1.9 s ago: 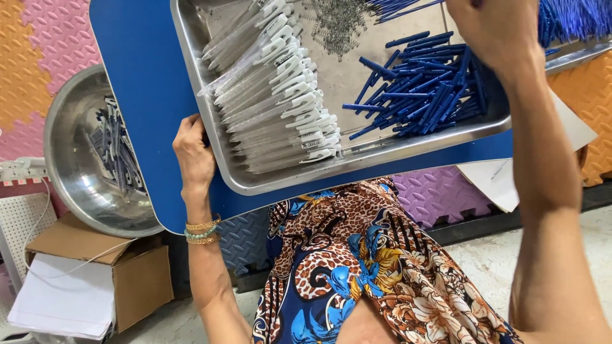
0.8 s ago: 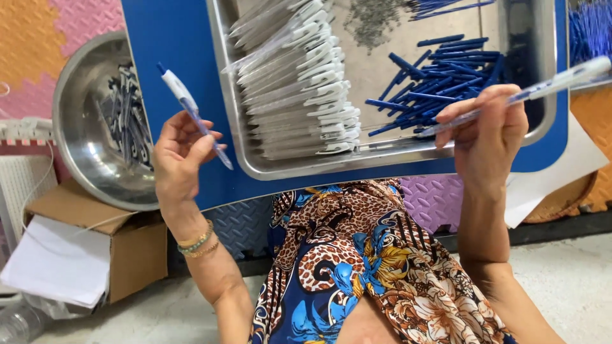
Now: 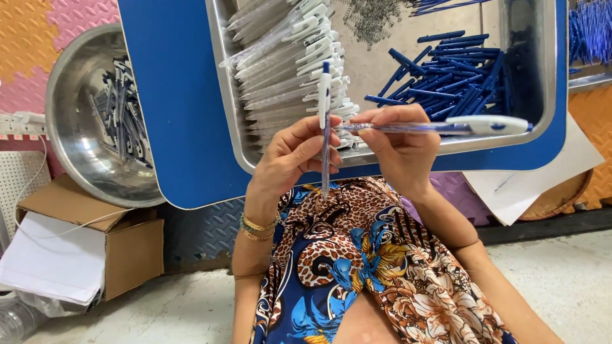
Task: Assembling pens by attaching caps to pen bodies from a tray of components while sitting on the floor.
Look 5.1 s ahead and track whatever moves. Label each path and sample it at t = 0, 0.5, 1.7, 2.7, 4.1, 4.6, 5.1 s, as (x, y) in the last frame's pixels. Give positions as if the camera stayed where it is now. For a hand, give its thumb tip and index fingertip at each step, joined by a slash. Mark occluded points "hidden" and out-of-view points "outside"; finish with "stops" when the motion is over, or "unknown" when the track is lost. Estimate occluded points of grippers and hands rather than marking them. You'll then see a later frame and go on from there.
clear pen with white clip: (325, 127) (336, 133) (344, 146) (352, 162) (358, 162) (356, 160) (336, 148)
blue and white retractable pen: (435, 127) (430, 138) (483, 108) (574, 62) (543, 42) hidden hidden
thin blue ink refill: hidden hidden hidden (393, 118) (442, 99) hidden hidden
left hand: (319, 140)/(335, 118) (332, 146)/(344, 115) (341, 157)/(350, 125) (343, 174)/(357, 148) (347, 173)/(364, 151) (347, 172)/(362, 149) (328, 158)/(342, 132)
right hand: (359, 127)/(377, 122) (354, 131)/(373, 124) (422, 97)/(397, 104) (537, 58)/(521, 67) (497, 49)/(497, 64) unknown

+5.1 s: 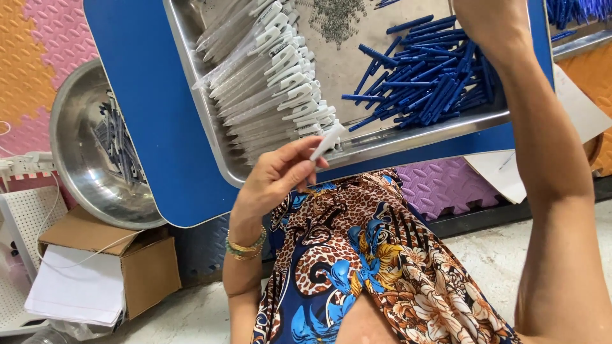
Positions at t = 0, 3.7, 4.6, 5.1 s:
left hand: (309, 165)/(321, 136) (228, 135)/(214, 123) (210, 112)/(201, 104) (216, 142)/(208, 132)

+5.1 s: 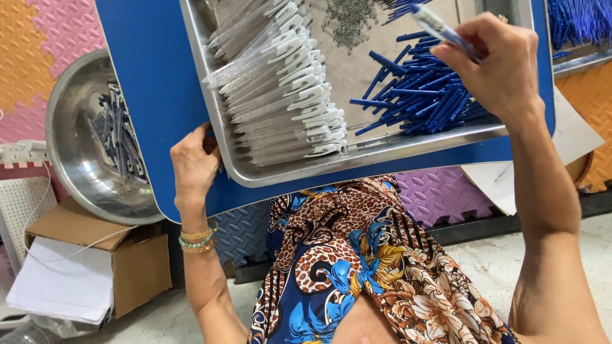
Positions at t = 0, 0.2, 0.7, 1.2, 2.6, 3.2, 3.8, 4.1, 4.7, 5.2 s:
blue and white retractable pen: (457, 40) (490, 28) (472, 104) (444, 123) (446, 155) (447, 158) (434, 156) (429, 162) (427, 165) (421, 174)
clear pen with white clip: hidden (201, 134) (271, 146) (330, 144) (342, 143) (342, 144) (339, 142) (339, 143) (340, 146) (344, 135)
left hand: (223, 135)/(216, 126) (209, 149)/(205, 139) (272, 156)/(280, 139) (328, 154)/(338, 130) (335, 145)/(348, 124) (333, 144)/(347, 125) (331, 139)/(350, 124) (330, 138)/(347, 124) (334, 141)/(346, 125) (338, 139)/(346, 123)
right hand: (434, 49)/(459, 43) (469, 40)/(460, 54) (432, 112)/(431, 116) (392, 146)/(390, 137) (382, 148)/(384, 141) (381, 148)/(384, 141) (365, 143)/(371, 140) (359, 147)/(366, 143) (355, 149)/(362, 145) (354, 146)/(362, 145)

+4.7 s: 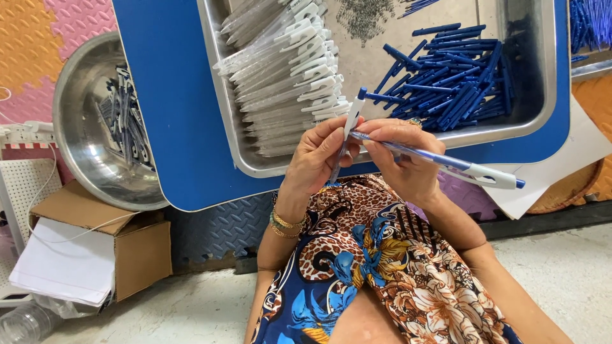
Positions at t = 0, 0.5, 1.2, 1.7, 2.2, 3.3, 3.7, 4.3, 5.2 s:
blue and white retractable pen: (435, 158) (428, 167) (424, 78) (411, 86) (467, 42) (509, 17) (416, 71) (415, 76) (449, 74)
clear pen with white clip: (346, 138) (351, 126) (349, 136) (353, 144) (350, 148) (346, 139) (352, 119) (338, 118) (306, 126)
dark blue pen plunger tube: hidden hidden hidden (379, 107) (405, 89) hidden hidden hidden hidden
left hand: (340, 132)/(354, 117) (344, 131)/(353, 114) (341, 126)/(364, 116) (350, 138)/(372, 129) (346, 143)/(370, 135) (342, 136)/(356, 118) (352, 116)/(361, 110) (334, 122)/(347, 115) (312, 128)/(326, 113)
right hand: (362, 139)/(370, 135) (361, 137)/(370, 136) (392, 91)/(377, 78) (377, 92)/(382, 96) (419, 64)/(409, 73) (476, 30)/(486, 35) (394, 92)/(374, 99) (390, 108)/(379, 106) (417, 100)/(410, 99)

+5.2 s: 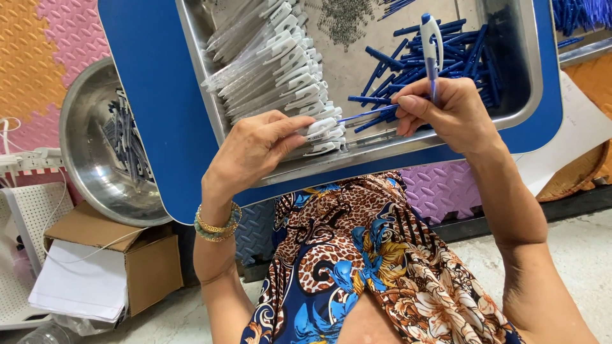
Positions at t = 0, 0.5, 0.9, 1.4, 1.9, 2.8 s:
blue and white retractable pen: (432, 72) (472, 47) (479, 30) (476, 28) (481, 4) hidden
clear pen with white clip: (295, 135) (301, 98) (312, 31) (303, 35) (276, 125) hidden
thin blue ink refill: (363, 115) (401, 87) (411, 57) (409, 56) (415, 22) hidden
left hand: (301, 136)/(314, 120) (310, 100)/(314, 91) (312, 30)/(314, 28) (314, 35)/(303, 36) (292, 130)/(287, 112) (233, 136)/(227, 122)
right hand: (404, 101)/(397, 100) (431, 80)/(425, 82) (439, 51)/(435, 50) (438, 51)/(436, 47) (452, 12)/(443, 12) outside

